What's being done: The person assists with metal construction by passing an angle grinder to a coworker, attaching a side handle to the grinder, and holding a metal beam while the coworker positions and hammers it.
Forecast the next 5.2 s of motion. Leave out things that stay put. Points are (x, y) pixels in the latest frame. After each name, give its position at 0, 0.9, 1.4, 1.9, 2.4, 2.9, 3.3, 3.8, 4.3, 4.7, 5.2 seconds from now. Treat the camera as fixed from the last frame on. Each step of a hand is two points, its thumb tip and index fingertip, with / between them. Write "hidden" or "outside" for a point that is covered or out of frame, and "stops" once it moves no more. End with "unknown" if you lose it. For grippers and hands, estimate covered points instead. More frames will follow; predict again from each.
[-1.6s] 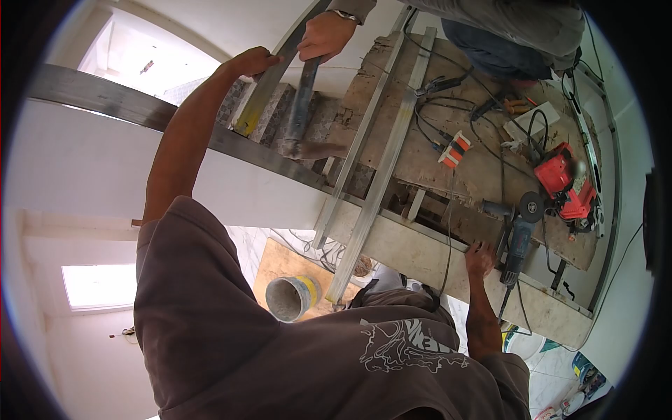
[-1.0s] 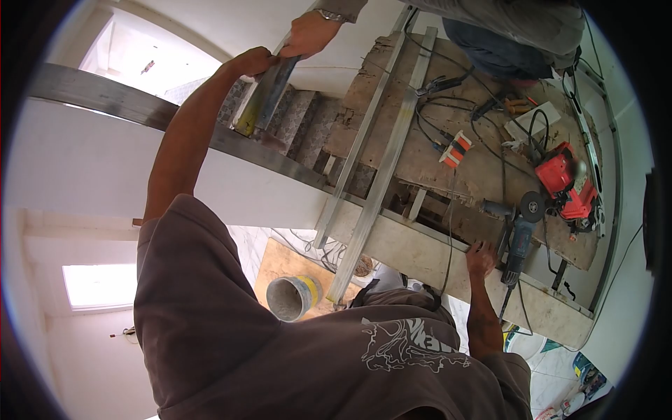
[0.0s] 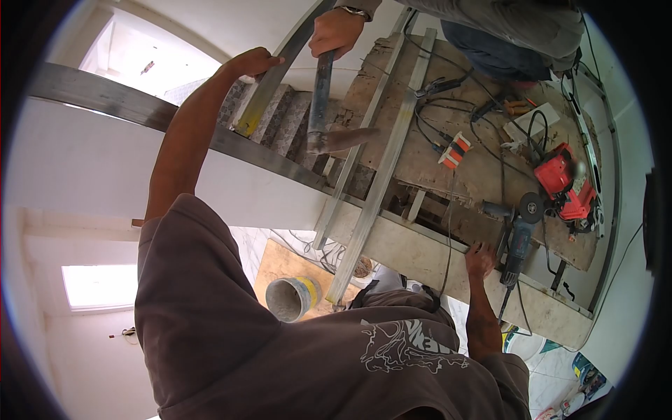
square metal beam with yellow end: (278, 65) (279, 64) (284, 58) (288, 56) (287, 56) (289, 57) (294, 49) (328, 43) (404, 126) (462, 198) (482, 204)
blue-grey angle grinder with side handle: (520, 236) (520, 236) (520, 236) (520, 236) (520, 236) (520, 236) (520, 236) (520, 236) (520, 236) (520, 233) (534, 246)
left hand: (284, 59)/(267, 72) (285, 59)/(267, 73) (285, 58)/(271, 69) (286, 83)/(272, 65) (285, 83)/(275, 66) (286, 85)/(274, 66) (282, 88)/(271, 67) (291, 88)/(278, 75) (408, 168)/(395, 173) (468, 231)/(465, 236) (490, 255)/(483, 262)
right hand: (479, 244)/(483, 245) (479, 244)/(483, 244) (479, 244)/(483, 245) (479, 244)/(483, 246) (479, 244)/(483, 246) (479, 244)/(482, 246) (477, 245)/(482, 244) (481, 245)/(485, 246) (493, 257)/(499, 254) (512, 245)/(530, 246) (527, 252)/(529, 256)

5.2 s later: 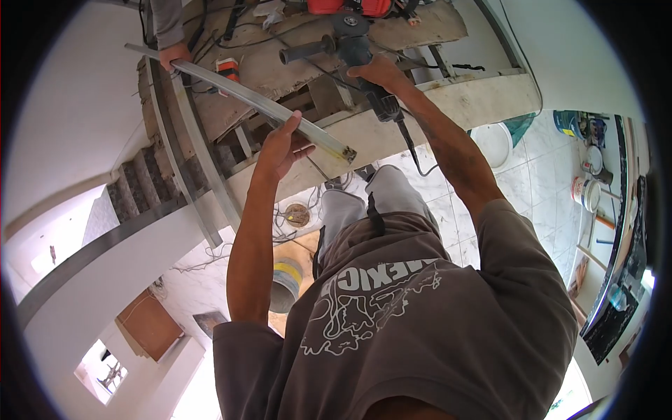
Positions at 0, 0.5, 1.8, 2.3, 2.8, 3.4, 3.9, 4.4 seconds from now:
square metal beam with yellow end: (239, 92) (303, 73) (402, 114) (386, 104) (389, 112) (378, 105) stops
blue-grey angle grinder with side handle: (361, 61) (514, 185) (441, 193) (431, 207) (432, 210) (439, 196) stops
left hand: (298, 114)/(307, 125) (402, 125)/(401, 132) (426, 185)/(448, 160) (421, 195)/(444, 176) (426, 192)/(443, 176) (438, 182)/(450, 168) (434, 177)/(448, 164) (433, 178)/(447, 166)
right hand: (352, 72)/(366, 73) (504, 186)/(499, 184) (437, 207)/(423, 197) (415, 221)/(415, 217) (411, 228)/(419, 222) (419, 209)/(428, 208) (416, 203)/(424, 203) (416, 206)/(423, 205)

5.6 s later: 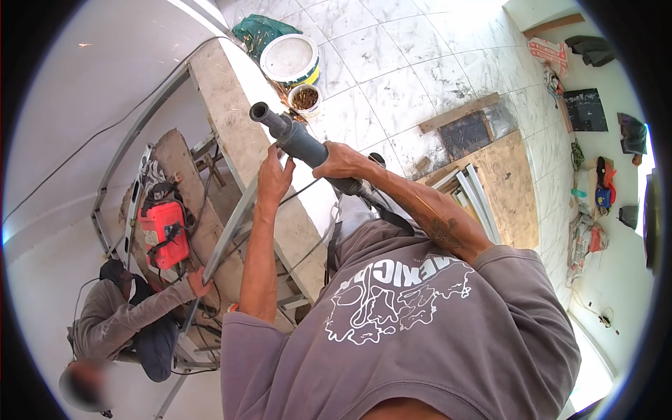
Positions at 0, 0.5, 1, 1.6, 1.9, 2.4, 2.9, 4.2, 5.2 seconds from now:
blue-grey angle grinder with side handle: (308, 148) (307, 146) (308, 146) (306, 144) (306, 143) (307, 144) (306, 143) (306, 145) (329, 87)
left hand: (291, 158)/(278, 144) (290, 157)/(278, 143) (291, 157)/(280, 143) (289, 155)/(278, 143) (289, 155)/(278, 143) (290, 155)/(279, 143) (290, 154)/(278, 142) (290, 154)/(279, 142) (301, 92)/(298, 89)
right hand: (319, 174)/(327, 157) (317, 172)/(326, 157) (317, 172)/(327, 156) (316, 170)/(327, 155) (315, 169)/(326, 155) (316, 168)/(328, 156) (316, 167)/(327, 152) (316, 169)/(326, 156) (337, 112)/(343, 100)

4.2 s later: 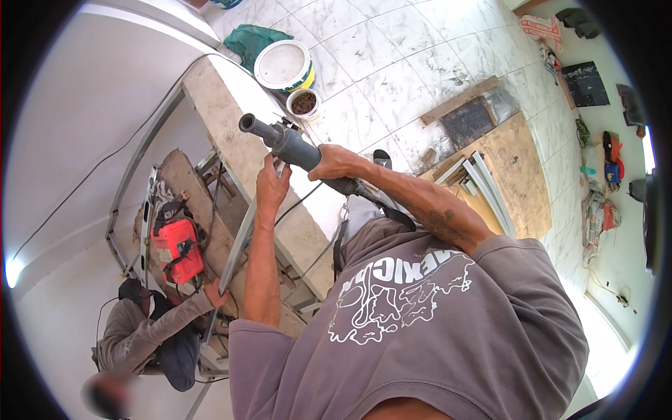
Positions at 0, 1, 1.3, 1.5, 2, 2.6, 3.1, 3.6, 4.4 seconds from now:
square metal beam with yellow end: (237, 246) outside stops
blue-grey angle grinder with side handle: (302, 154) (315, 97) (341, 50) (344, 34) (328, 41) (290, 96) (278, 125) (286, 93) (321, 78)
left hand: (288, 165)/(277, 154) (288, 105)/(284, 102) (326, 57)/(312, 56) (346, 44)/(325, 46) (333, 48)/(319, 59) (297, 77)/(296, 90) (278, 114)/(284, 119) (262, 164)/(264, 171) (259, 239)/(263, 238)
right hand: (315, 178)/(324, 163) (324, 122)/(331, 107) (350, 70)/(354, 66) (356, 51)/(358, 51) (344, 53)/(343, 54) (319, 102)/(306, 83) (310, 126)/(308, 124) (306, 106)/(313, 103) (334, 89)/(343, 88)

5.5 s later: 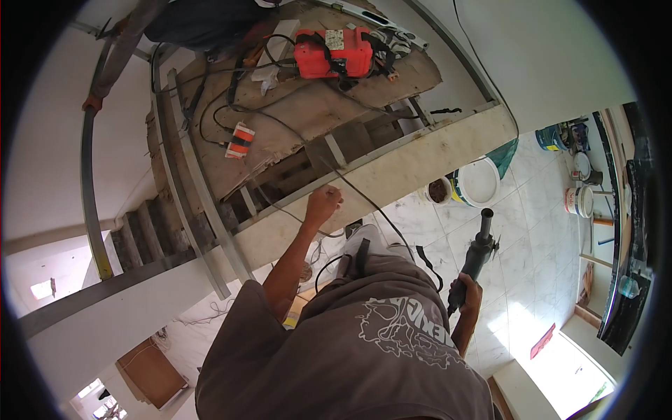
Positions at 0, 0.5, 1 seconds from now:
blue-grey angle grinder with side handle: (472, 266) (466, 272) (468, 281)
left hand: (340, 191)/(339, 196) (344, 187)/(342, 185) (370, 210)/(367, 203)
right hand: (463, 275)/(460, 278) (454, 279)/(452, 283) (455, 288)/(452, 295)

